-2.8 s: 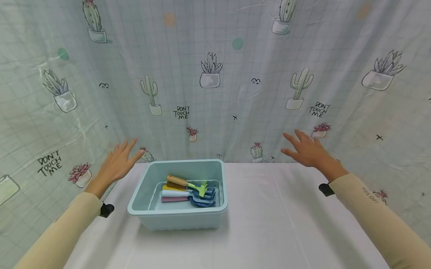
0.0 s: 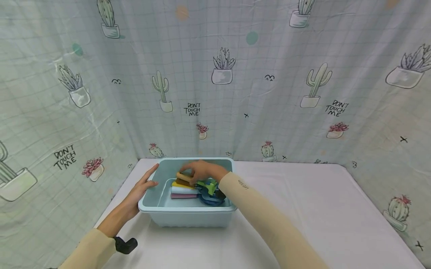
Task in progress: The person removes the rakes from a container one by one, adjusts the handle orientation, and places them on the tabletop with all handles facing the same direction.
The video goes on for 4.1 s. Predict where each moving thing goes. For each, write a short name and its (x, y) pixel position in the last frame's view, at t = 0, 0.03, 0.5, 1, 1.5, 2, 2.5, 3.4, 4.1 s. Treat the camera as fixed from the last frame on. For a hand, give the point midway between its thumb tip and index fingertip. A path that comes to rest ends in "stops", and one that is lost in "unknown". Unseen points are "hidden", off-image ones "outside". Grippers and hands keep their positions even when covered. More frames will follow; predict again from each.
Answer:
green rake with wooden handle: (196, 182) (196, 182) (197, 182) (197, 180) (196, 173) (200, 163) (218, 157) (262, 155) (268, 168)
right hand: (183, 179) (183, 179) (185, 180) (183, 177) (184, 169) (187, 159) (204, 152) (248, 152) (255, 166)

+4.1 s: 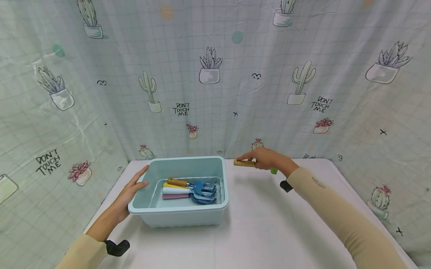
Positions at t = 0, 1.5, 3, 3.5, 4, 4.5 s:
green rake with wooden handle: (257, 165) (259, 180) stops
right hand: (245, 163) (249, 178) (241, 160) (216, 152) (193, 154) (185, 160)

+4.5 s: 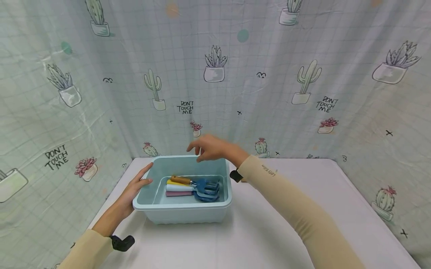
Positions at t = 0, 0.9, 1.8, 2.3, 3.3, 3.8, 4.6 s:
blue rake with wooden handle: (195, 182) (195, 182) (194, 183) (194, 183) (194, 183) (195, 177) (196, 166)
right hand: (190, 158) (182, 169) (178, 179) (177, 180) (177, 182) (177, 175) (177, 163)

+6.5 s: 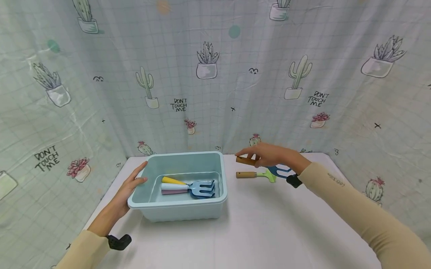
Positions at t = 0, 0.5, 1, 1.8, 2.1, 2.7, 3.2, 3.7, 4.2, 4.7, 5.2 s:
blue rake with wooden handle: (265, 166) (268, 180) (266, 190) stops
right hand: (243, 162) (248, 177) (245, 187) (247, 186) (247, 187) (247, 189) (247, 188) (241, 178) (232, 165) (214, 156) (192, 157)

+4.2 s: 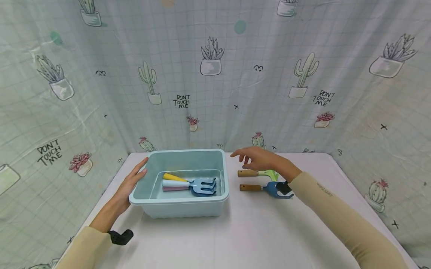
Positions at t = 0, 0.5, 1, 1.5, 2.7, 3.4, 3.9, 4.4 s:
right hand: (234, 163) (216, 154) (195, 154) (176, 162) (170, 180) (173, 183) (177, 185) (178, 183)

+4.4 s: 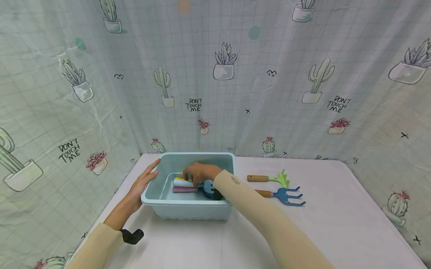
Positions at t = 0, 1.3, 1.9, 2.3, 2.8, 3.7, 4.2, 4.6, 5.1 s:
pale blue plastic rake: (200, 184) (199, 167) (206, 158) (213, 155) (235, 159) (266, 167) (276, 174) (282, 180) (283, 185)
right hand: (188, 185) (183, 162) (189, 154) (195, 150) (214, 156) (246, 162) (257, 170) (263, 175) (264, 181)

